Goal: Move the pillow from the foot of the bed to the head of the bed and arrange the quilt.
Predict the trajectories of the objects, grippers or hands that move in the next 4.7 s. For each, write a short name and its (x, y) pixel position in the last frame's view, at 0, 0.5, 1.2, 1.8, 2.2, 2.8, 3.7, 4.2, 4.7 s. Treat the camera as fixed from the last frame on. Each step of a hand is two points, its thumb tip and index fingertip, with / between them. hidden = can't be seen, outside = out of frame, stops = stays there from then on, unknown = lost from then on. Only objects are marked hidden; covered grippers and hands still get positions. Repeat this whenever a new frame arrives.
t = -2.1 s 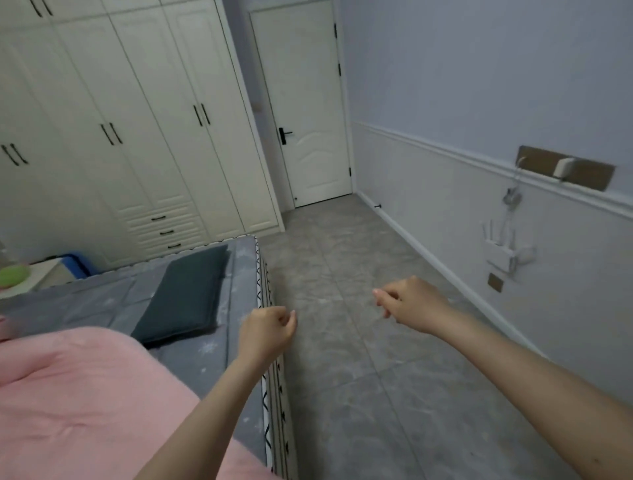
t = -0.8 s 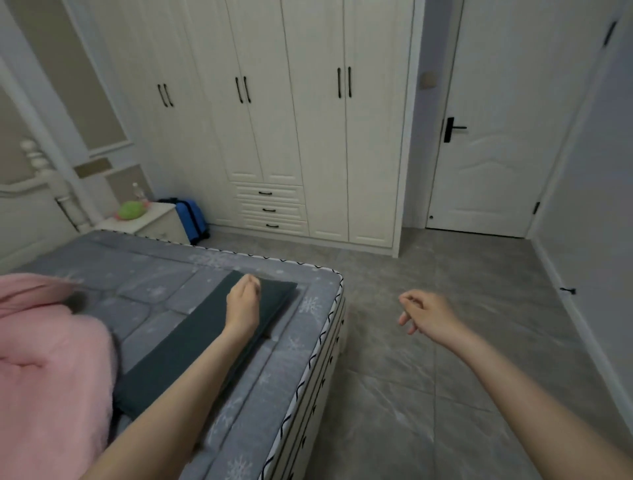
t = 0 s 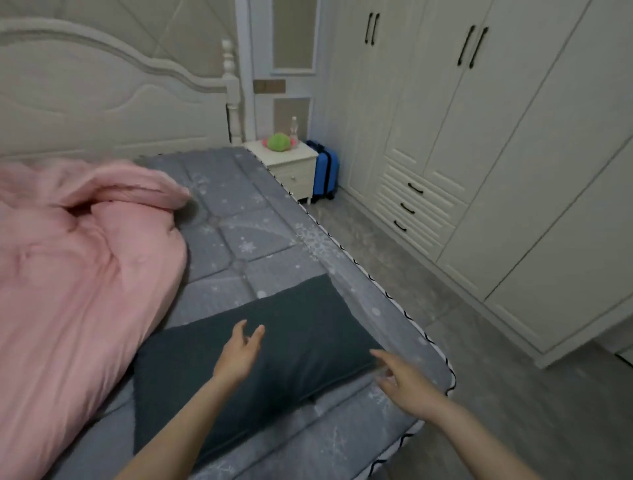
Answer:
dark green pillow: (262, 361) (262, 361) (257, 364) (269, 356) (247, 272) (29, 330) outside outside outside
left hand: (260, 325)/(246, 320) (260, 360)/(223, 340) (247, 383)/(216, 356) (244, 400)/(212, 360) (172, 310)/(146, 329) outside unknown
right hand: (375, 376)/(369, 351) (323, 321)/(323, 306) (244, 330)/(245, 305) (244, 314)/(245, 308) (207, 213)/(222, 224) (3, 186)/(24, 207) outside outside outside

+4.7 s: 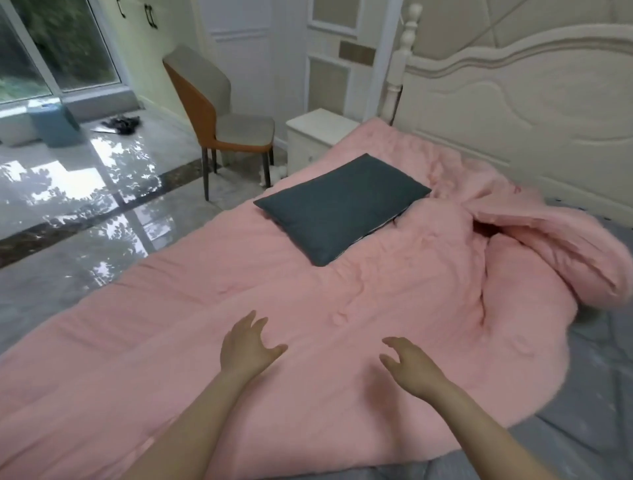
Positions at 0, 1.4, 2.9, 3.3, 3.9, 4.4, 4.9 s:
pink quilt: (316, 312) (217, 336) hidden outside outside outside hidden
left hand: (287, 343)/(265, 313) (253, 383)/(242, 365) outside outside outside outside outside
right hand: (381, 354)/(382, 337) (343, 352)/(339, 343) outside outside outside outside outside

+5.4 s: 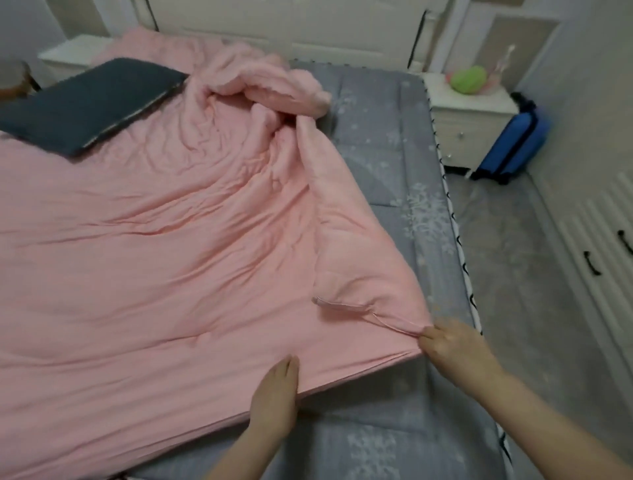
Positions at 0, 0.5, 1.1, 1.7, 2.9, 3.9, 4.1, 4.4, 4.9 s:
pink quilt: (173, 252) (215, 308) (298, 386) (314, 366) (418, 409) (321, 111) stops
left hand: (293, 448)/(294, 387) outside outside outside outside outside outside outside outside
right hand: (434, 350)/(441, 357) outside outside outside outside outside outside outside outside

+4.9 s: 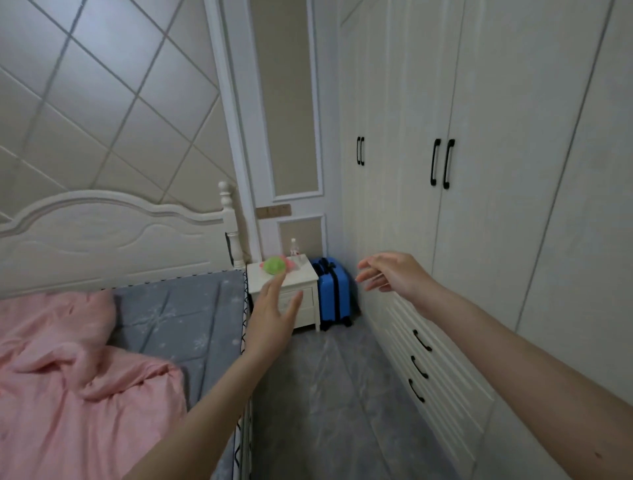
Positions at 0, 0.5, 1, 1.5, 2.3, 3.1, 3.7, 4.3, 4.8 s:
pink quilt: (74, 391) (74, 391) (74, 391) (74, 391) (74, 391) (14, 408) (68, 324) (159, 248) (165, 266)
left hand: (301, 289)/(286, 267) (271, 229)/(262, 223) (176, 237)/(172, 241) (116, 274)/(119, 264) (107, 350)/(71, 363) (114, 398)/(88, 404) (131, 343)/(111, 350) (202, 269)/(202, 274) (211, 286)/(208, 291)
right hand: (372, 260)/(360, 268) (356, 181)/(353, 187) (242, 199)/(241, 202) (185, 216)/(186, 221) (115, 315)/(104, 316) (91, 353)/(92, 351) (133, 292)/(137, 294) (214, 234)/(213, 233) (226, 253)/(219, 251)

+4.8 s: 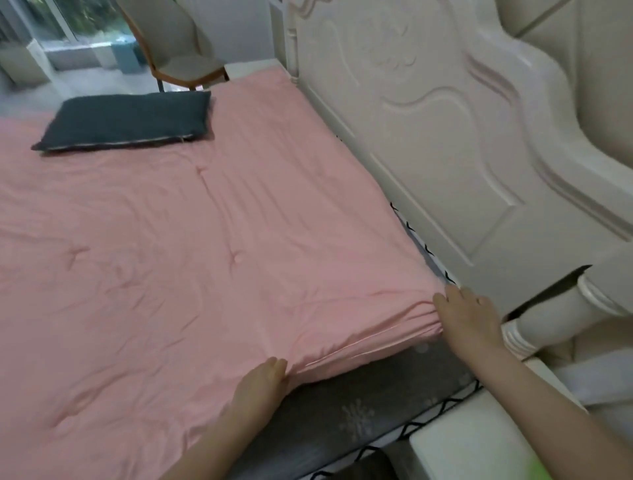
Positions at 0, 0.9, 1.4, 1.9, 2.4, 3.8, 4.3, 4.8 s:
pink quilt: (178, 267) (299, 271) (298, 265) (305, 272) (316, 274) (249, 311) (142, 359) (62, 434)
left hand: (293, 379)/(278, 379) (373, 417)/(358, 374) (368, 391)/(359, 363) (367, 397)/(357, 359) (363, 400)/(372, 366) outside/(271, 444) outside outside
right hand: (460, 350)/(451, 321) (433, 301)/(438, 302) (440, 294)/(435, 284) (426, 349)/(415, 304) (451, 320)/(443, 312) (379, 378)/(365, 340) outside/(221, 461) outside

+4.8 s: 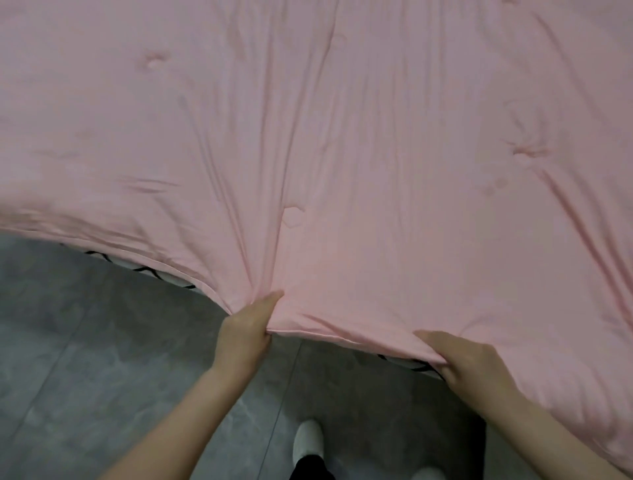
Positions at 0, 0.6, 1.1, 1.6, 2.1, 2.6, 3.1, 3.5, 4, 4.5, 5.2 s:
pink quilt: (331, 163) (314, 151) (278, 157) (224, 158) (321, 171) (448, 202) (588, 206) (329, 114) stops
left hand: (268, 320)/(279, 296) (265, 329)/(264, 293) (173, 247)/(179, 236) (96, 305)/(131, 281) (243, 272)/(243, 248) (378, 389)/(389, 336) (539, 407)/(538, 406) outside unknown
right hand: (433, 361)/(414, 337) (387, 381)/(403, 347) (259, 329)/(285, 270) (259, 307)/(259, 296) (364, 370)/(364, 303) (469, 444)/(464, 376) outside outside unknown

